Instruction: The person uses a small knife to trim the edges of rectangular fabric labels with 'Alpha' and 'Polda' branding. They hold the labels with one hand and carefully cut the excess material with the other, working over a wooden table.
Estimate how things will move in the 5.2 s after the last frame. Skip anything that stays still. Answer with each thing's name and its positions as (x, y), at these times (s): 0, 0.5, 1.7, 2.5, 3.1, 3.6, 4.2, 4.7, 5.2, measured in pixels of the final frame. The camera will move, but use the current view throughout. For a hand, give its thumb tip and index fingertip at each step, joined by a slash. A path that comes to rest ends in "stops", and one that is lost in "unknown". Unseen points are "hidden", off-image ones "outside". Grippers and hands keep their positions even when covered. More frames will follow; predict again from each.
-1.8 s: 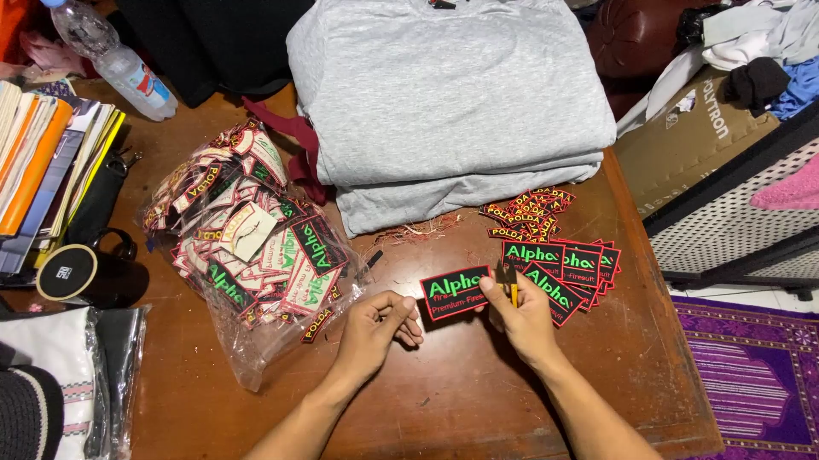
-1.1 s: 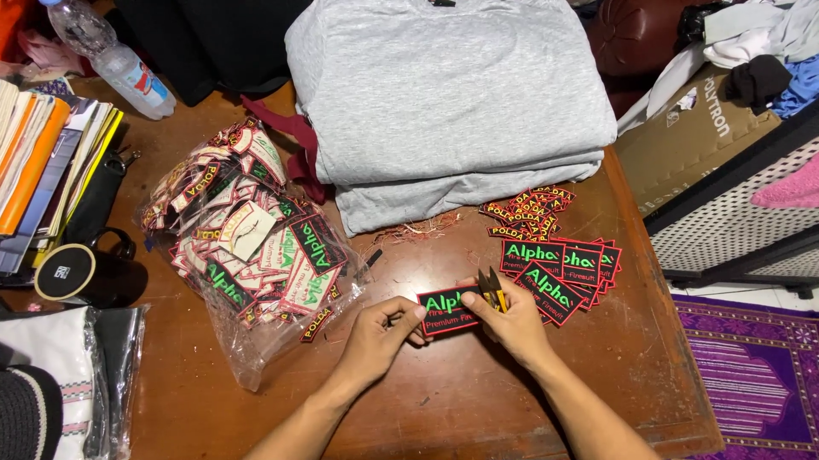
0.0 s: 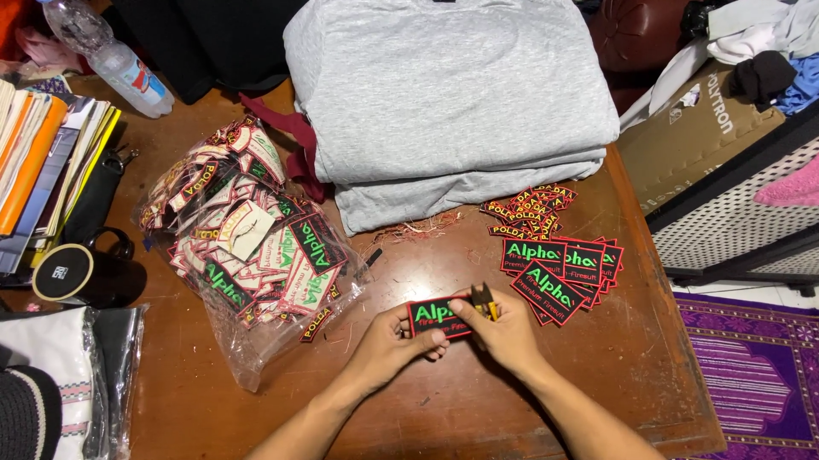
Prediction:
black Alpha label with red border: (444, 317) (470, 293) (445, 323) (427, 344) (472, 289) (451, 302) (448, 295) (441, 285) (415, 306)
yellow-handled thread snips: (486, 305) (514, 285) (487, 296) (470, 318) (526, 280) (503, 293) (504, 289) (509, 283) (479, 295)
left hand: (444, 337)/(443, 322) (409, 304)/(420, 296) (428, 316)/(431, 322) (433, 321)/(432, 323) (409, 298)/(419, 303) (432, 321)/(437, 317) (421, 308)/(423, 314) (415, 302)/(417, 308) (418, 303)/(427, 300)
right hand: (454, 306)/(455, 306) (482, 283)/(486, 283) (454, 303)/(458, 291) (440, 321)/(450, 334) (496, 274)/(497, 276) (473, 289)/(474, 289) (480, 281)/(467, 271) (484, 278)/(476, 282) (470, 294)/(464, 283)

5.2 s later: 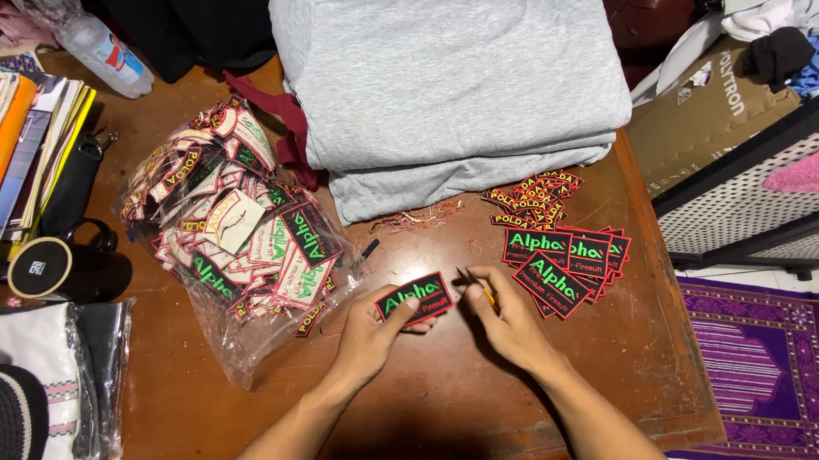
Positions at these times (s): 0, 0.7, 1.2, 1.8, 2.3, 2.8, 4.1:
black Alpha label with red border: (415, 302) (407, 289) (411, 290) (412, 291) (412, 294) (409, 289) (405, 286)
yellow-handled thread snips: (481, 290) (451, 315) (455, 314) (457, 315) (456, 317) (455, 316) (450, 326)
right hand: (472, 289)/(466, 277) (439, 321)/(435, 294) (441, 318)/(437, 292) (443, 318)/(438, 291) (446, 317)/(438, 295) (440, 318)/(437, 292) (438, 331)/(428, 311)

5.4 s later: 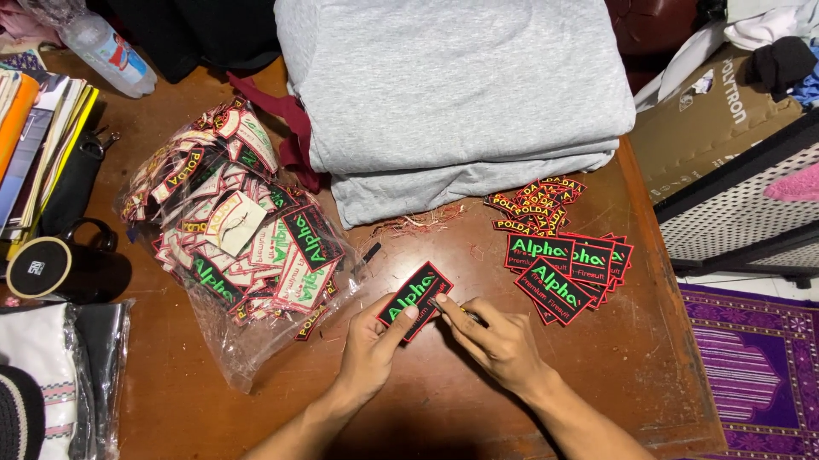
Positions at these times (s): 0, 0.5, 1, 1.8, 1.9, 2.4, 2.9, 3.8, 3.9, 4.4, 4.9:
yellow-handled thread snips: (463, 317) (464, 318) (465, 319) (465, 320) (465, 320) (460, 333) (466, 321) (460, 335) (464, 328) (465, 321) (463, 320)
left hand: (415, 308)/(424, 314) (417, 307)/(426, 298) (419, 308)/(428, 300) (419, 311)/(430, 301) (418, 312)/(429, 301) (415, 306)/(425, 302) (417, 309)/(427, 299) (416, 307)/(424, 296) (416, 308)/(423, 302) (418, 312)/(424, 303) (420, 314)/(420, 310)
right hand: (450, 322)/(441, 299) (454, 322)/(444, 301) (453, 326)/(443, 303) (454, 327)/(443, 307) (455, 327)/(443, 307) (448, 341)/(434, 324) (455, 326)/(444, 308) (449, 342)/(434, 325) (451, 334)/(440, 314) (453, 322)/(444, 302) (452, 318)/(444, 298)

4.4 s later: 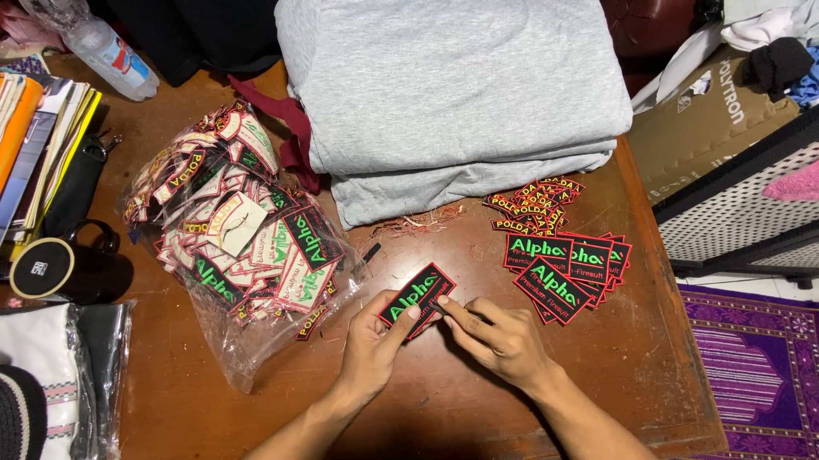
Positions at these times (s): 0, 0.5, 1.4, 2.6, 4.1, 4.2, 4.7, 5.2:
black Alpha label with red border: (417, 302) (416, 300) (415, 301) (417, 302) (404, 289) (403, 287) (406, 289) (398, 286)
yellow-handled thread snips: (463, 319) (462, 319) (462, 319) (462, 320) (473, 288) (473, 289) (466, 309) (478, 282)
left hand: (417, 310)/(423, 302) (418, 313)/(419, 309) (417, 313)/(417, 309) (418, 313)/(420, 309) (402, 299)/(404, 286) (401, 297)/(402, 287) (403, 300)/(405, 293) (397, 292)/(401, 289)
right hand: (451, 320)/(443, 300) (450, 316)/(443, 296) (451, 316)/(443, 297) (451, 318)/(443, 298) (467, 299)/(471, 264) (466, 302)/(478, 261) (454, 319)/(453, 287) (478, 287)/(474, 316)

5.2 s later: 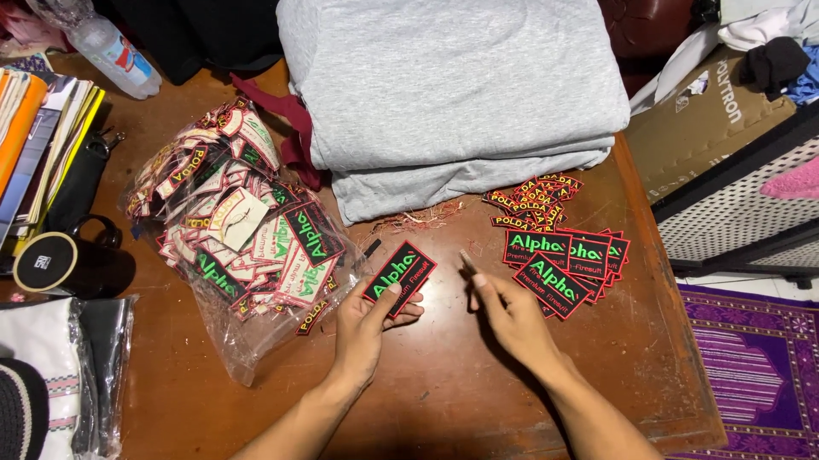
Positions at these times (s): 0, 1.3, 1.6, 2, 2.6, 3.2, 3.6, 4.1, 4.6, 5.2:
yellow-handled thread snips: (479, 276) (479, 281) (485, 282) (481, 275) (470, 266) (461, 277) (458, 275) (454, 283) stops
left hand: (397, 286)/(402, 283) (397, 285)/(400, 275) (398, 285)/(401, 279) (404, 290)/(408, 279) (401, 289)/(411, 274) (400, 274)/(413, 271) (396, 274)/(401, 253) (399, 286)/(405, 266) (408, 286)/(416, 282) (405, 287)/(413, 278)
right hand: (478, 280)/(475, 309) (486, 281)/(478, 280) (496, 271)/(484, 282) (491, 277)/(488, 281) (473, 271)/(457, 264) (452, 288)/(453, 263) (449, 286)/(447, 253) (445, 293)/(440, 261) (443, 295)/(440, 268) (443, 298)/(440, 268)

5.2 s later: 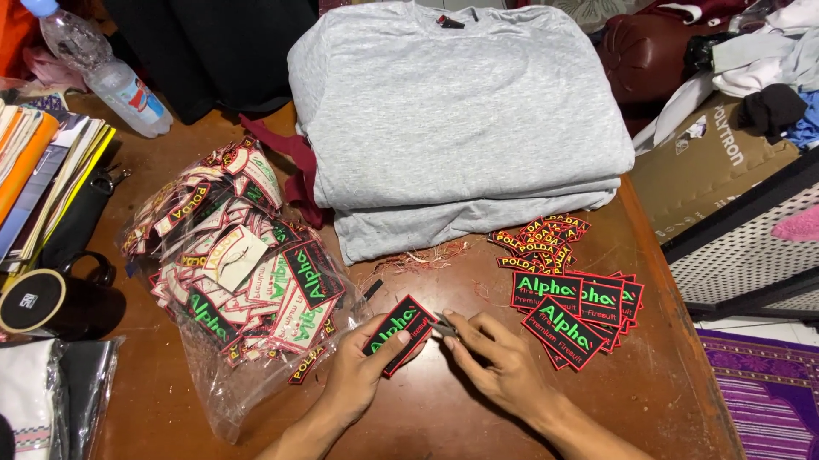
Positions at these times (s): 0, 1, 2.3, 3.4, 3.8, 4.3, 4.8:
left hand: (407, 333)/(416, 323) (407, 331)/(415, 325) (413, 339)/(422, 338) (414, 340)/(427, 331) stops

